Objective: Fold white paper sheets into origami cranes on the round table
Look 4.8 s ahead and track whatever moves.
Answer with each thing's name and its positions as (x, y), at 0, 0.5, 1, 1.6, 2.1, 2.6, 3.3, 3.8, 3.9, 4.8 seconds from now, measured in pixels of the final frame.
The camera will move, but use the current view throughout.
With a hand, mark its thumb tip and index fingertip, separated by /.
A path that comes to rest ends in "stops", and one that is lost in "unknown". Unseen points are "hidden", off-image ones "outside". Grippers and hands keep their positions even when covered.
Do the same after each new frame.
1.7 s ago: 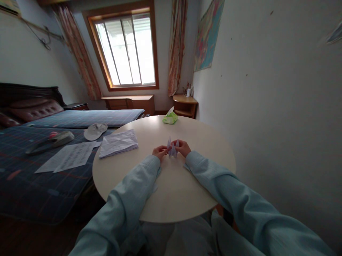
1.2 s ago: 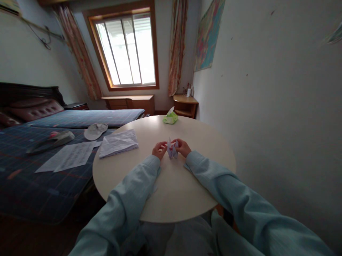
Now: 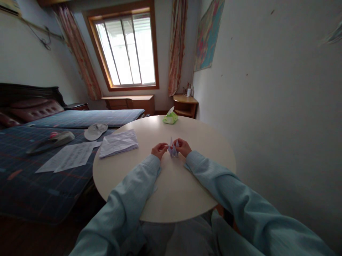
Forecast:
right hand: (171, 147)/(174, 145) (172, 147)/(172, 145) (172, 146)/(174, 146) (172, 147)/(173, 147) (172, 147)/(173, 146) (173, 144)/(175, 143) (172, 144)/(173, 144) (177, 139)/(174, 141) (177, 139)/(174, 142) (174, 145)/(171, 142)

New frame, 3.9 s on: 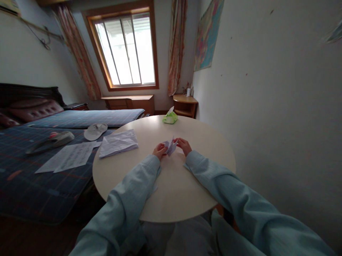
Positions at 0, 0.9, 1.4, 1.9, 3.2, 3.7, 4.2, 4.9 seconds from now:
right hand: (176, 139)/(174, 142) (173, 144)/(171, 142) (173, 145)/(172, 143) (173, 145)/(171, 144) (173, 146)/(174, 152) (173, 147)/(175, 150) (173, 147)/(177, 151) (173, 143)/(170, 139)

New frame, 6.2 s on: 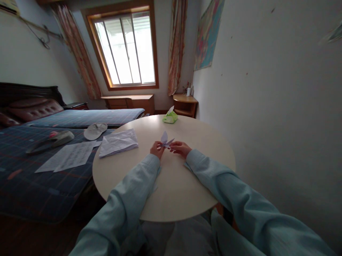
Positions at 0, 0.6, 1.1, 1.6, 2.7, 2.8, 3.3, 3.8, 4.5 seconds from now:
right hand: (171, 148)/(171, 146) (170, 150)/(171, 148) (171, 148)/(171, 146) (171, 146)/(171, 147) (172, 145)/(171, 148) (172, 145)/(171, 147) (173, 145)/(171, 148) (178, 142)/(174, 137) (176, 143)/(173, 141)

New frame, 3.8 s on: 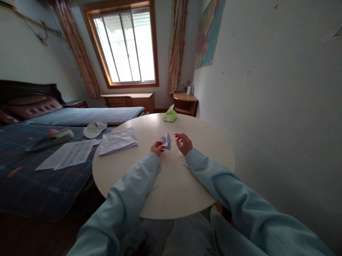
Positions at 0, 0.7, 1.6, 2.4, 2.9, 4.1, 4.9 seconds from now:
white origami crane: (166, 142) (169, 145) (167, 143) (168, 144) (168, 144) (166, 145) (204, 129)
right hand: (177, 141)/(173, 135) (176, 142)/(172, 140) (175, 139)/(174, 144) (174, 139)/(172, 138) (172, 146)/(171, 147) (172, 144)/(173, 146) (206, 131)/(207, 133)

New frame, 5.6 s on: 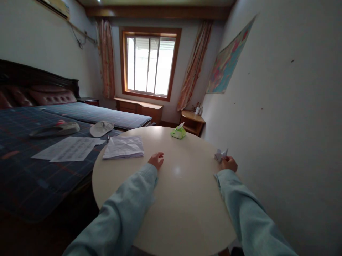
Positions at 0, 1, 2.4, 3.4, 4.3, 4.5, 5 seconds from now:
white square paper sheet: (124, 146) (126, 146) (174, 164) (175, 160) (176, 168) stops
left hand: (162, 160)/(164, 155) (136, 145)/(139, 142) (177, 172)/(176, 162) (167, 163)/(161, 148) (158, 160)/(163, 161) (160, 160)/(164, 161) (177, 168)/(177, 160)
right hand: (223, 157)/(224, 158) (216, 155)/(217, 154) (187, 163)/(187, 154) (187, 164)/(187, 161) (194, 163)/(188, 162) (193, 161)/(189, 163) (176, 166)/(175, 160)

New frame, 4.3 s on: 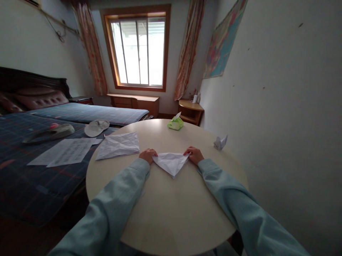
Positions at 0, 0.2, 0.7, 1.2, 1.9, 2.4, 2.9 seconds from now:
white square paper sheet: (172, 162) (171, 162) (170, 163) (174, 163) (173, 162) (174, 159) (169, 149)
left hand: (152, 156)/(157, 157) (153, 155)/(158, 156) (171, 162)/(172, 154) (171, 174)/(172, 156) (171, 170)/(171, 157) (162, 154)/(163, 153) (155, 148)/(154, 145)
right hand: (190, 155)/(183, 155) (188, 153)/(184, 156) (170, 160)/(169, 154) (177, 156)/(179, 150) (180, 155)/(181, 150) (190, 143)/(191, 142) (181, 151)/(182, 147)

